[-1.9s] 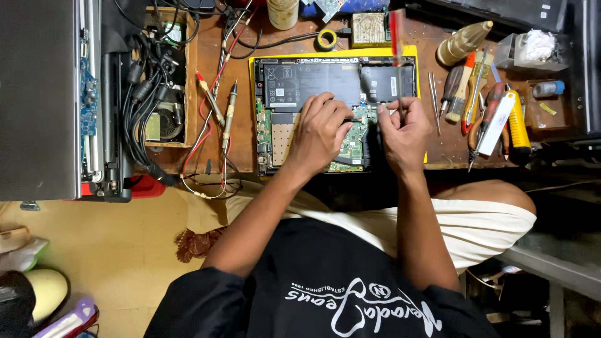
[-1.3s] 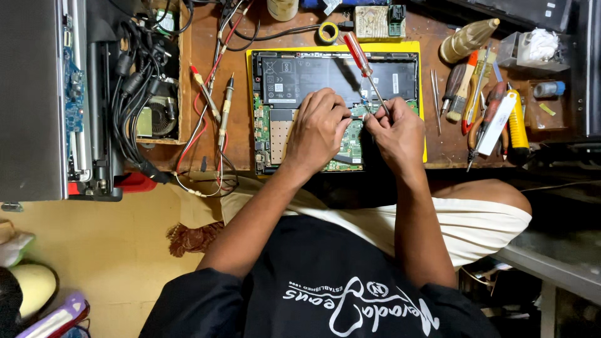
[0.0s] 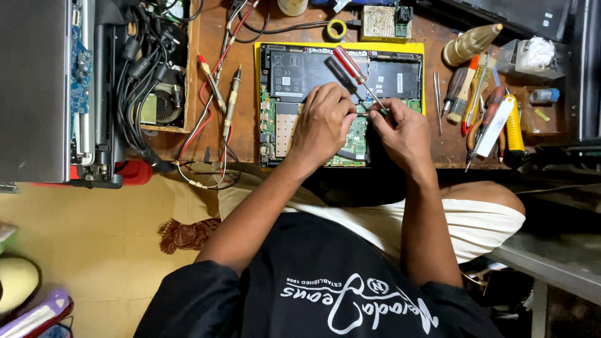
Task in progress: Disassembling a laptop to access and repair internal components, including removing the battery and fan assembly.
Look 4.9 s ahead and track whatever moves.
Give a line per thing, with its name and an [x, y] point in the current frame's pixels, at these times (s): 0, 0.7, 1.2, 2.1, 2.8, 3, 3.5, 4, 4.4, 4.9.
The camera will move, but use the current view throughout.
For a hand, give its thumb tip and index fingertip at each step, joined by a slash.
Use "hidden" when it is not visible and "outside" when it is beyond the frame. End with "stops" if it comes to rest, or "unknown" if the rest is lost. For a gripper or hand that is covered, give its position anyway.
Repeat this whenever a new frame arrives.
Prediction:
red-handled screwdriver: [360, 79] [356, 80] [357, 78] [366, 73] [370, 69] [371, 69] [370, 68] [368, 73] [356, 79] [357, 77]

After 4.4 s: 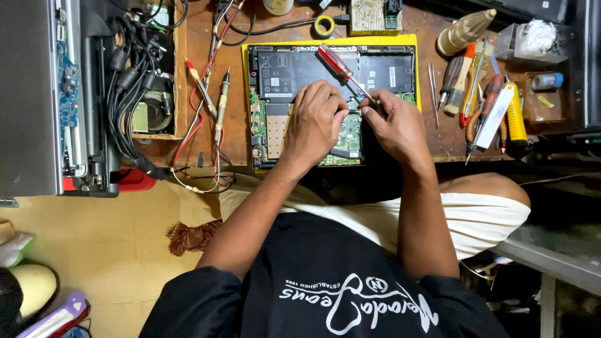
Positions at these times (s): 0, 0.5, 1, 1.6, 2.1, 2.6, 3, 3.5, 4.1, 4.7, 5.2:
red-handled screwdriver: [347, 76] [347, 74] [376, 59] [452, 39] [424, 66] [388, 73] [392, 64] [405, 54] [403, 62] [389, 65] [396, 59]
short black connector cable: [353, 111] [353, 111] [339, 95] hidden hidden hidden hidden hidden hidden hidden hidden
left hand: [346, 114]/[343, 115] [349, 114]/[343, 115] [338, 103]/[339, 105] [352, 116]/[345, 121] [338, 116]/[345, 111] [356, 97]/[368, 71] [369, 91]/[376, 87] [371, 95]/[376, 87] [369, 92]/[376, 100] [371, 92]/[380, 93] [368, 92]/[373, 97]
right hand: [367, 110]/[366, 103] [368, 108]/[366, 102] [376, 103]/[372, 98] [424, 84]/[413, 76] [378, 78]/[383, 79] [364, 82]/[373, 76] [426, 40]/[386, 31] [428, 32]/[406, 59] [431, 36]/[406, 42] [439, 34]/[400, 45] [447, 28]/[392, 52]

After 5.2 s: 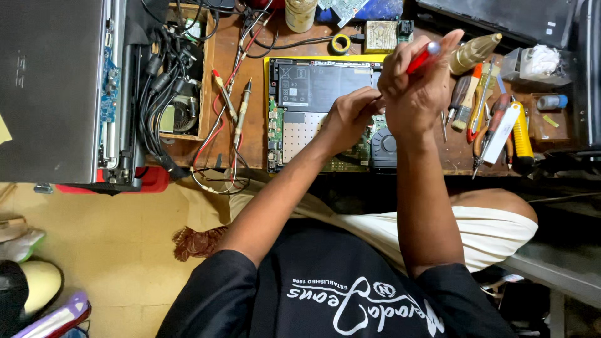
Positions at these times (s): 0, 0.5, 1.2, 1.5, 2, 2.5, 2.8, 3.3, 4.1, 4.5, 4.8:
red-handled screwdriver: [409, 69] [395, 75] [410, 70] [408, 68] [449, 69] [490, 74] [490, 77] [466, 79] [329, 69] [313, 69] [293, 67]
left hand: [381, 101]/[385, 107] [379, 102]/[375, 108] [365, 84]/[378, 79] [363, 83]/[376, 77] [362, 86]/[374, 80] [380, 97]/[377, 99] [376, 94]/[376, 96] [377, 94]/[377, 96] [264, 106]/[273, 94] [270, 104]/[279, 92] [288, 101]/[293, 91]
right hand: [456, 43]/[406, 64] [423, 69]/[386, 71] [385, 81]/[383, 78] [383, 84]/[379, 81] [399, 84]/[393, 77] [452, 81]/[451, 74] [449, 80]/[448, 74] [428, 85]/[427, 80] [305, 83]/[306, 80] [294, 84]/[293, 82] [272, 79]/[269, 63]

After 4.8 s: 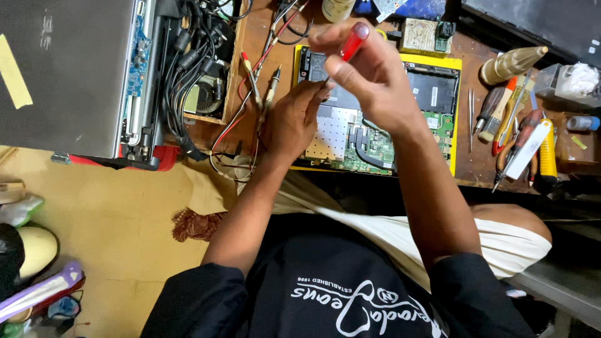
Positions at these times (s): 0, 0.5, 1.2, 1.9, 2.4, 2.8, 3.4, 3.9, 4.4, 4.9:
red-handled screwdriver: [344, 58] [341, 51] [330, 59] [319, 67] [335, 58] [336, 65] [331, 54] [328, 55] [368, 49] [436, 43]
left hand: [322, 93]/[328, 83] [323, 87]/[323, 89] [318, 92]/[311, 107] [320, 84]/[324, 81] [327, 98]/[312, 76] [328, 101]/[311, 73] [321, 99]/[308, 77] [323, 101]/[311, 80] [325, 98]/[313, 85] [329, 100]/[325, 98]
right hand: [320, 68]/[318, 52] [349, 29]/[342, 64] [346, 16]/[329, 40] [323, 73]/[312, 68] [320, 76]/[318, 75] [317, 77]/[319, 78] [317, 78]/[318, 76] [314, 80]/[313, 80] [337, 73]/[332, 75] [383, 66]/[383, 63]

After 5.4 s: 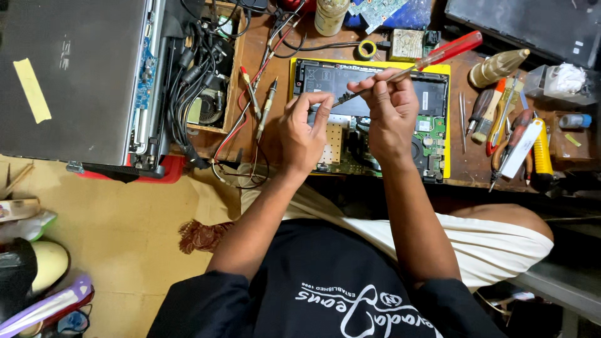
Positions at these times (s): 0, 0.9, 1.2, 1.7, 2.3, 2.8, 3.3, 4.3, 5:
red-handled screwdriver: [419, 66] [409, 84] [402, 85] [396, 72] [389, 66] [404, 67] [395, 69] [390, 76] [388, 82]
left hand: [328, 107]/[331, 107] [334, 124]/[336, 109] [341, 121]/[342, 107] [369, 104]/[381, 95] [366, 102]/[365, 108] [371, 104]/[376, 102] [371, 103]/[374, 104] [344, 89]/[355, 89] [343, 87]/[356, 90]
right hand: [379, 80]/[378, 78] [383, 92]/[385, 92] [380, 94]/[381, 92] [400, 52]/[390, 45] [393, 49]/[385, 65] [433, 41]/[408, 48] [423, 46]/[401, 50] [364, 86]/[363, 83] [359, 89]/[364, 90]

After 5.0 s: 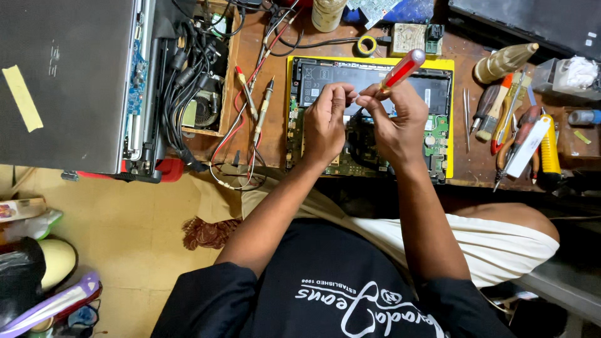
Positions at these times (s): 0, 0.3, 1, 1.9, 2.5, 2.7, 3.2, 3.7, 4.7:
red-handled screwdriver: [385, 85] [390, 77] [392, 78] [468, 72] [443, 74] [413, 50] [332, 21] [307, 24] [288, 4]
left hand: [339, 89]/[353, 91] [340, 90]/[353, 92] [342, 90]/[353, 93] [359, 100]/[363, 102] [354, 100]/[355, 100] [321, 93]/[323, 84] [326, 106]/[327, 97] [329, 104]/[330, 96] [332, 93]/[333, 93]
right hand: [355, 94]/[360, 94] [369, 91]/[357, 87] [369, 92]/[358, 87] [437, 78]/[437, 69] [411, 78]/[414, 68] [383, 57]/[389, 50] [313, 39]/[314, 41] [292, 37]/[290, 23] outside

